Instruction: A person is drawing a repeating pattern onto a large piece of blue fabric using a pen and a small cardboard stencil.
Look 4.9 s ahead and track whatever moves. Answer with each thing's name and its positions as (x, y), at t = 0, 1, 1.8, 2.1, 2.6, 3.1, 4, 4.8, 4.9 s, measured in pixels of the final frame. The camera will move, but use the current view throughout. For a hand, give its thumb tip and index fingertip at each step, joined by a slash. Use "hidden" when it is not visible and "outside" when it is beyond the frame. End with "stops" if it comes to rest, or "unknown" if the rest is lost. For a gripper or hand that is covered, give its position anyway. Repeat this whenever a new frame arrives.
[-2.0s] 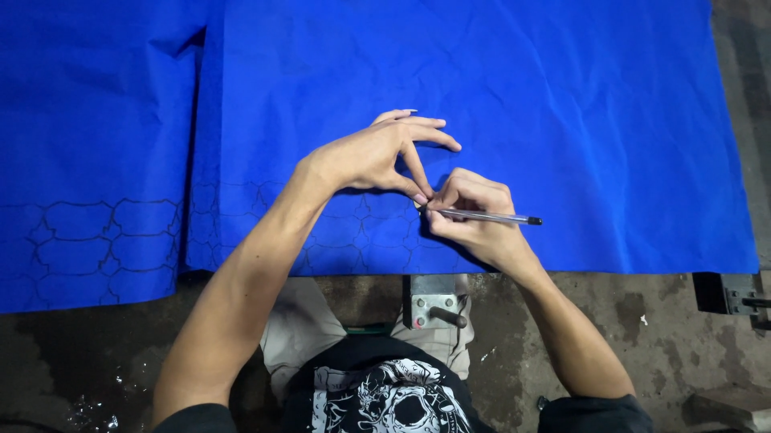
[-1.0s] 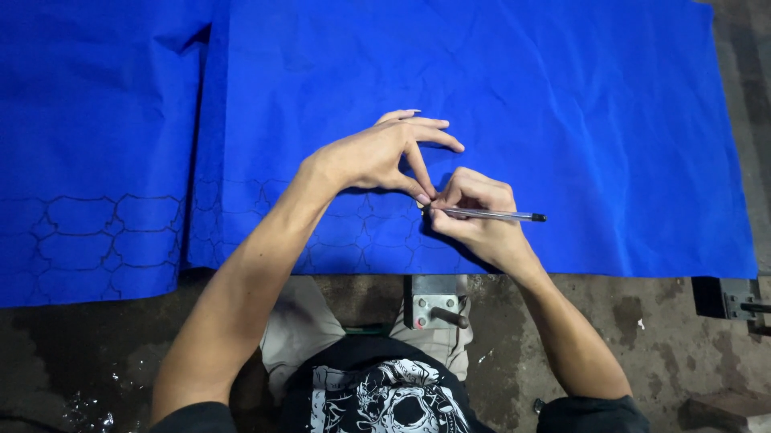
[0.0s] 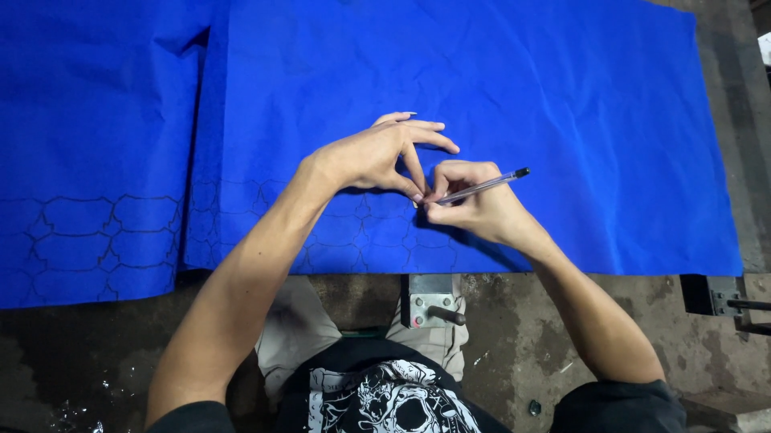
clear ballpoint pen with black end: (477, 189) (480, 197) (483, 202) (533, 189) (500, 213) (494, 210) (494, 206) (490, 146) (480, 149)
small cardboard stencil: (419, 204) (419, 205) (420, 206) (438, 203) (436, 199) stops
left hand: (421, 205)/(426, 198) (424, 206)/(427, 198) (427, 207)/(430, 199) (429, 208)/(440, 196) (423, 202)/(431, 199) (421, 201)/(428, 203) (432, 202)/(433, 197) (440, 238)/(443, 200) (440, 239)/(444, 201)
right hand: (420, 211)/(437, 205) (417, 209)/(441, 211) (418, 208)/(443, 213) (479, 169)/(480, 173) (461, 191)/(462, 187) (457, 192)/(461, 189) (459, 185)/(460, 179) (422, 162)/(432, 161) (425, 178)/(424, 165)

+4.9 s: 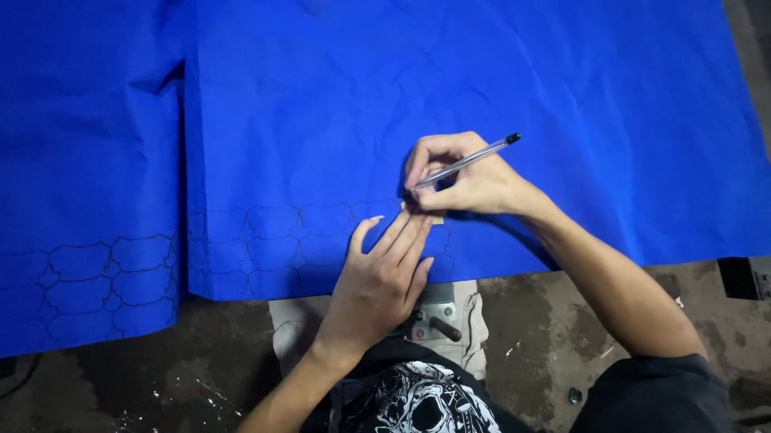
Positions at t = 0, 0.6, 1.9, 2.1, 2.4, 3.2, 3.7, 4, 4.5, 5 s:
clear ballpoint pen with black end: (466, 161) (455, 164) (458, 163) (460, 164) (461, 166) (504, 183) (496, 201) (499, 201) (524, 183) (478, 166)
left hand: (431, 261)/(433, 220) (415, 259)/(432, 221) (411, 260)/(431, 221) stops
right hand: (411, 197)/(408, 184) (408, 201)/(415, 192) (408, 199)/(419, 192) (408, 199)/(422, 194) (408, 199)/(427, 196) (457, 173)/(449, 173) (453, 203)/(454, 201) (459, 207)/(452, 198) (501, 149)/(461, 165) (427, 198)/(431, 187)

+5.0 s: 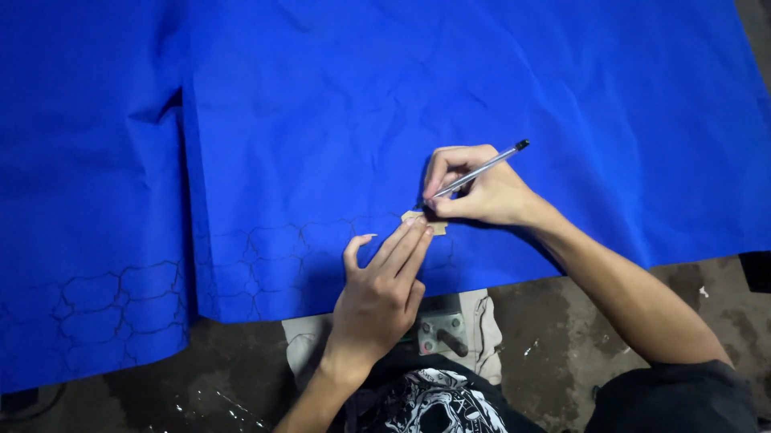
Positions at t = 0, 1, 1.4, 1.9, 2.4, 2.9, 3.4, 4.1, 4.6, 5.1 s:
clear ballpoint pen with black end: (475, 173) (472, 188) (475, 185) (469, 182) (460, 174) (461, 165) (461, 163) (461, 169) (467, 163) (466, 166)
right hand: (425, 208)/(428, 196) (424, 208)/(443, 208) (427, 210)/(452, 206) (423, 209)/(441, 208) (413, 209)/(426, 210) (423, 195)/(452, 202) (423, 192)/(452, 199) (422, 197)/(451, 203) (429, 192)/(459, 200) (431, 193)/(464, 199)

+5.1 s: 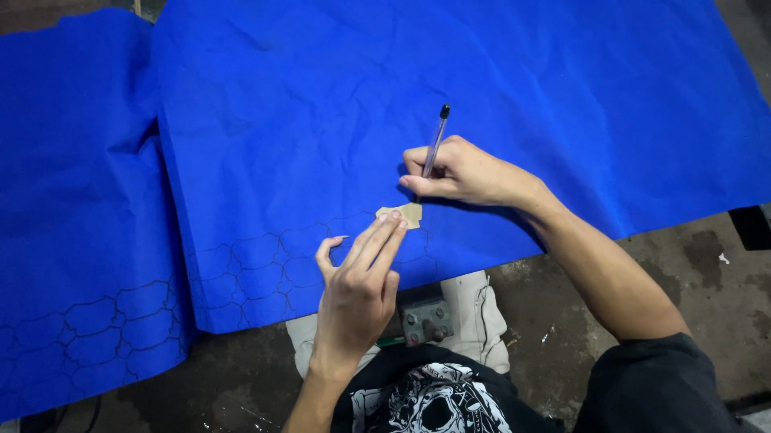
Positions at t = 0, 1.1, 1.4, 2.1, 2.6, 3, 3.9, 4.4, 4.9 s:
clear ballpoint pen with black end: (431, 153) (433, 156) (431, 155) (473, 120) (471, 134) (477, 147) (460, 158) (503, 151) (464, 156)
small cardboard stencil: (400, 216) (400, 216) (400, 215) (385, 213) (359, 207) (349, 205) (347, 205) (362, 214) (367, 220)
left hand: (386, 267)/(408, 225) (385, 264)/(406, 225) (383, 265)/(407, 225) (376, 264)/(391, 220) (356, 249)/(367, 215) (347, 224)/(351, 211) (346, 223)/(344, 202) (360, 234)/(361, 212) (366, 237)/(368, 223)
right hand: (401, 184)/(433, 185) (402, 184)/(437, 187) (401, 184)/(439, 183) (424, 127)/(436, 144) (413, 164)/(412, 156) (412, 165)/(430, 177) (396, 177)/(421, 184) (432, 150)/(454, 169) (401, 172)/(427, 184)

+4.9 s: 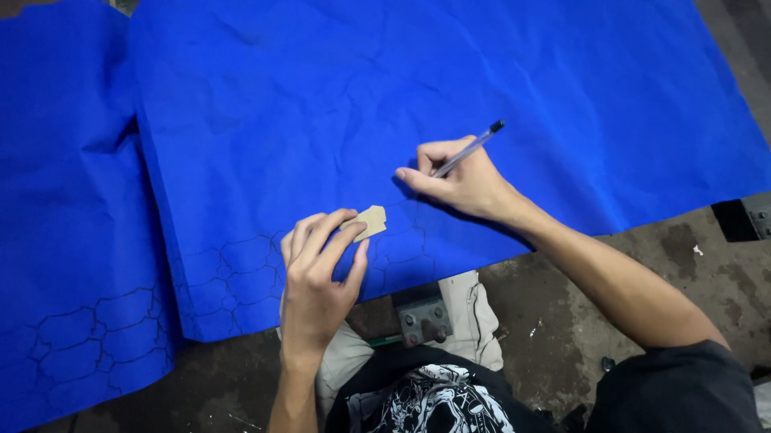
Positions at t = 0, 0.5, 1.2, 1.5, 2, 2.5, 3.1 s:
clear ballpoint pen with black end: (460, 156) (460, 158) (463, 143) (459, 145) (450, 150) (447, 149) (442, 149)
small cardboard stencil: (365, 224) (349, 227) stops
left hand: (364, 241)/(366, 226) (366, 236)/(351, 217) stops

